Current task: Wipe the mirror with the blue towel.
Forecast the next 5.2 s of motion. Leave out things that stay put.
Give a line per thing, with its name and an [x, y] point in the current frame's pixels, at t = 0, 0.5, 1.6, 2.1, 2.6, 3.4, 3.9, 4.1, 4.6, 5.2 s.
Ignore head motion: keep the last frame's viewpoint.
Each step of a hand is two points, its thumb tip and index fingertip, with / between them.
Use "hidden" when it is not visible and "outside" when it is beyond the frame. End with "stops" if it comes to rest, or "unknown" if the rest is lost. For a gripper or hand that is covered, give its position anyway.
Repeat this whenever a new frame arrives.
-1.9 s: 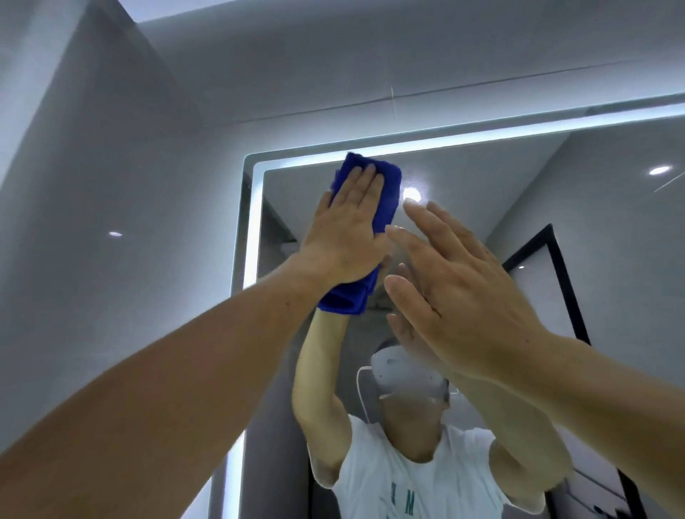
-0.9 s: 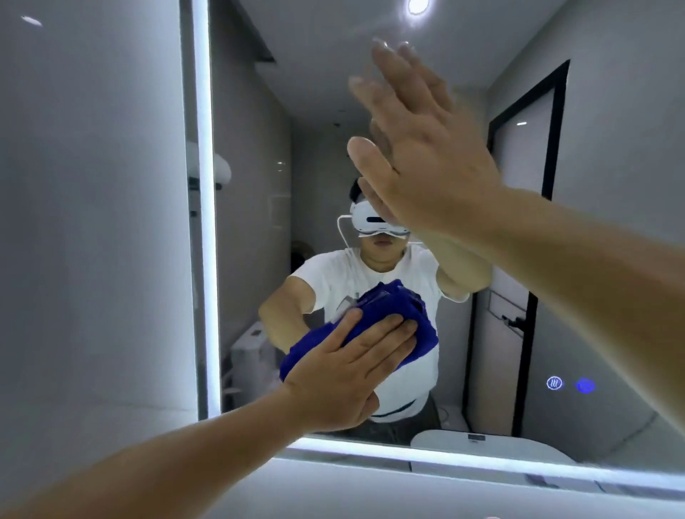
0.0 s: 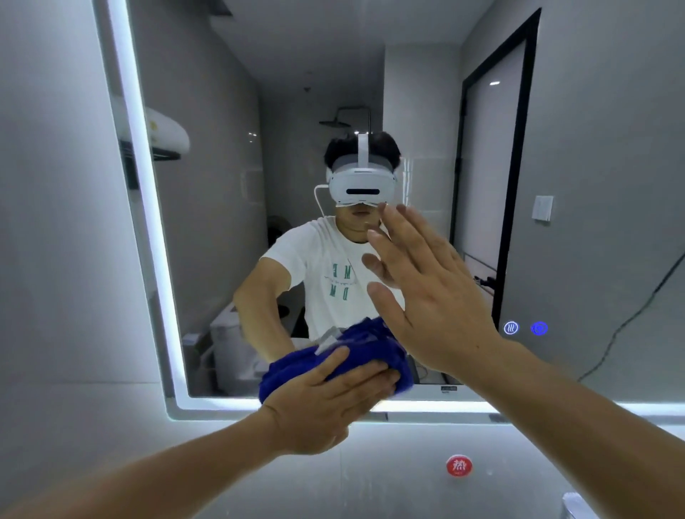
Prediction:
blue towel: [337, 375] [347, 383] outside outside [434, 78] [447, 341] [449, 397] [464, 354] [507, 228] outside
left hand: [348, 409]/[383, 370] [360, 416]/[392, 391] outside outside [468, 106]/[493, 19] [465, 375]/[504, 330] [459, 425]/[502, 399] unknown
right hand: [374, 279]/[373, 228] [398, 290]/[394, 245] outside outside [560, 22]/outside [511, 247]/[497, 193] [545, 318]/[533, 272] [559, 308]/[546, 261] [619, 210]/[613, 150] [647, 97]/[636, 44]

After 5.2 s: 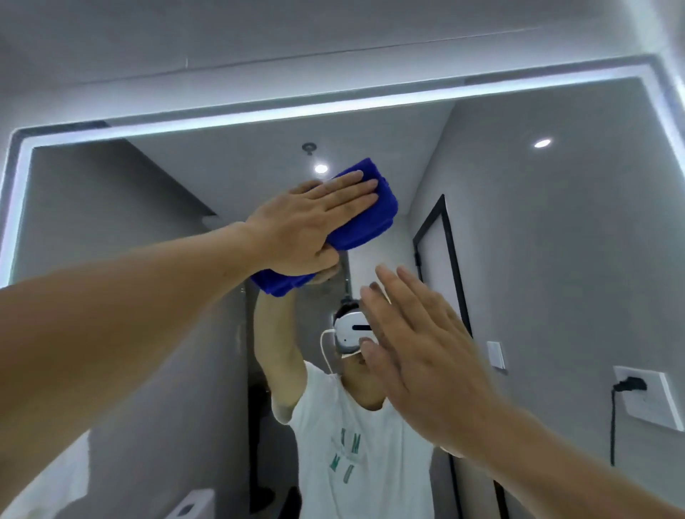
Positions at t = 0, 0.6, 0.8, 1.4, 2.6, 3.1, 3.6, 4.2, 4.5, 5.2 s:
blue towel: [325, 225] [326, 132] [327, 131] [372, 247] outside outside [465, 419] [429, 178] [410, 138] [425, 134]
left hand: [341, 243]/[371, 192] [344, 131]/[352, 73] [346, 130]/[351, 73] [412, 254]/[420, 205] outside outside [482, 460]/[539, 418] [446, 184]/[467, 129] [432, 131]/[435, 76] [448, 125]/[446, 70]
right hand: [371, 335]/[367, 288] [383, 192]/[383, 149] [399, 203]/[397, 159] [408, 236]/[408, 188] outside/[495, 445] outside/[540, 442] [558, 375]/[533, 312] [527, 252]/[522, 205] [507, 174]/[499, 125] [542, 132]/[538, 86]

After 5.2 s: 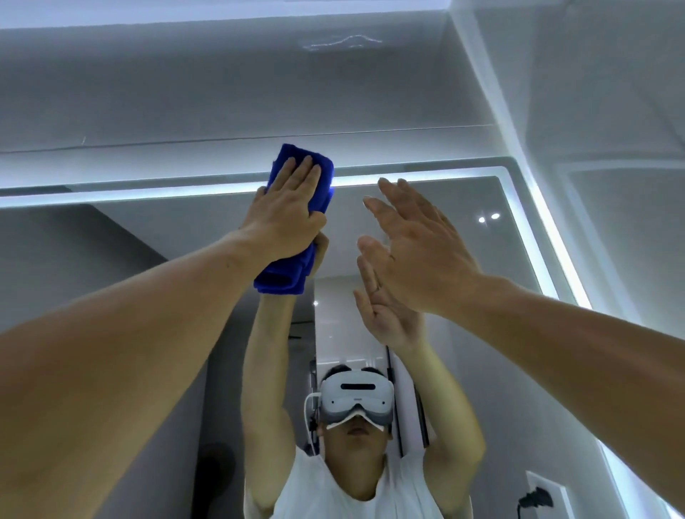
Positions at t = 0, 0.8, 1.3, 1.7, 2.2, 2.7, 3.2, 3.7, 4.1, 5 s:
blue towel: [293, 218] [375, 419] outside outside outside outside [394, 274] [350, 190] [352, 191] [468, 203]
left hand: [313, 211]/[311, 162] [442, 447]/[447, 393] outside outside outside outside [426, 286]/[454, 237] [371, 181]/[369, 133] [378, 178]/[364, 133] [502, 203]/[495, 189]
right hand: [361, 230]/[364, 186] [400, 328]/[398, 278] outside/[431, 445] outside outside [517, 474]/[502, 399] [458, 260]/[456, 209] [426, 180]/[421, 141] [459, 178]/[455, 139] [535, 150]/[521, 112]

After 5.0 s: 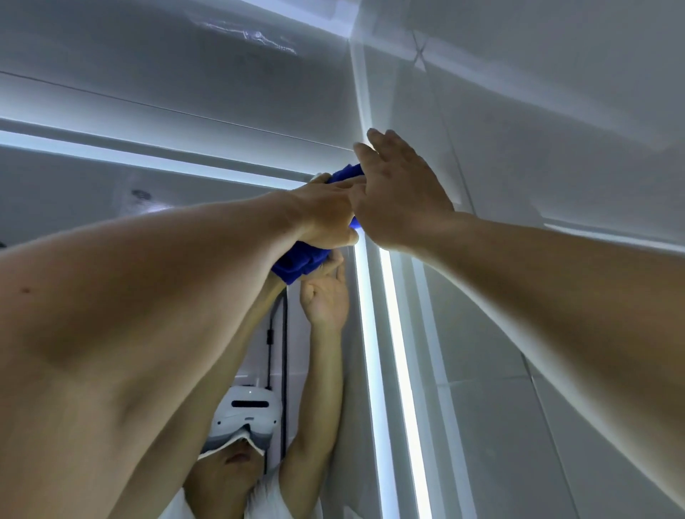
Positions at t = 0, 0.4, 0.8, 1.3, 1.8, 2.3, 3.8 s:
blue towel: [319, 222] [325, 251] [316, 311] [304, 436] outside outside outside
left hand: [348, 228]/[348, 214] [348, 270]/[393, 231] [342, 335]/[388, 300] [340, 489]/[391, 432] outside outside outside
right hand: [362, 175]/[359, 137] [391, 175]/[391, 132] [406, 215]/[400, 164] [427, 286]/[409, 225] [414, 409]/[397, 318] outside/[351, 494] unknown

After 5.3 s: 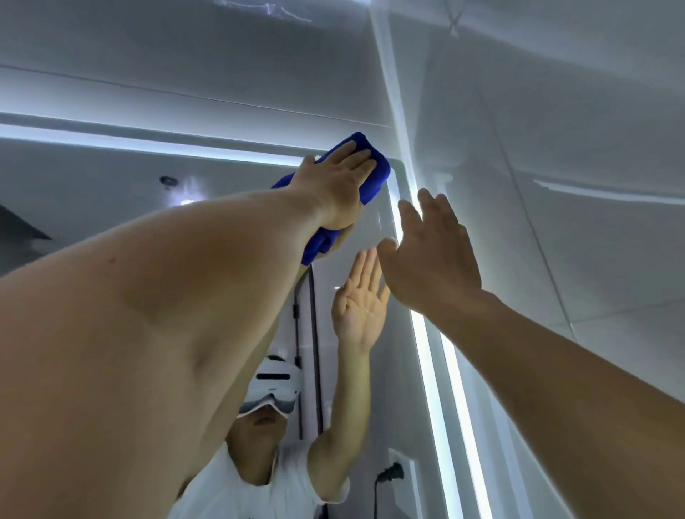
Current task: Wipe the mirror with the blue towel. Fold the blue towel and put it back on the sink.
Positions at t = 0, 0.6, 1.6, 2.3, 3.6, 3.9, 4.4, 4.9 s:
blue towel: [332, 195] [185, 189] outside outside hidden hidden hidden hidden
left hand: [354, 195]/[370, 153] [214, 185]/[213, 130] [44, 455]/[10, 369] outside unknown
right hand: [391, 232]/[405, 191] [295, 245]/[307, 200] [101, 303]/[124, 231] outside/[227, 430] outside unknown

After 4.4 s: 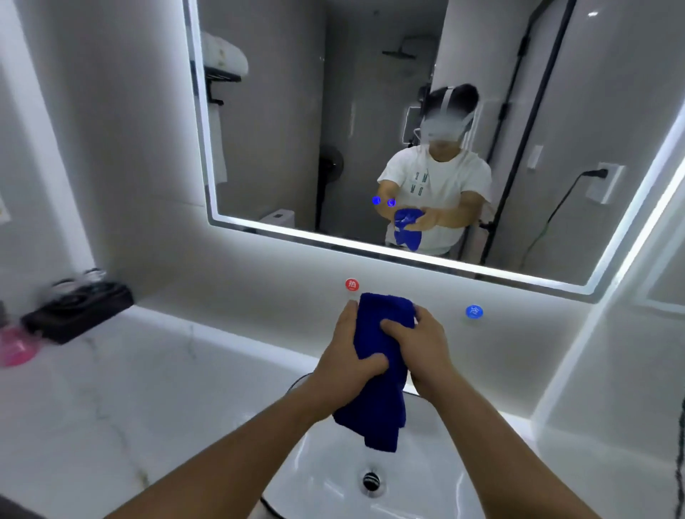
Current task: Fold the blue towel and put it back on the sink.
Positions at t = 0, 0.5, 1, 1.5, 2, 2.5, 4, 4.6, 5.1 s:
blue towel: [377, 367] [234, 371] [167, 376] [184, 354] [201, 339] [187, 375] [228, 429] [222, 423] [226, 438]
left hand: [390, 362]/[367, 306] [237, 346]/[252, 349] [175, 341]/[199, 360] [178, 326]/[184, 313] [192, 322]/[202, 320] [185, 345]/[195, 343] [182, 464]/[200, 443] [196, 436]/[208, 430] [232, 391]/[235, 393]
right hand: [382, 322]/[391, 306] [257, 310]/[261, 303] [198, 313]/[193, 317] [204, 316]/[218, 311] [215, 333]/[226, 329] [207, 356]/[212, 358] [209, 469]/[226, 446] [220, 432]/[225, 440] [267, 411]/[273, 403]

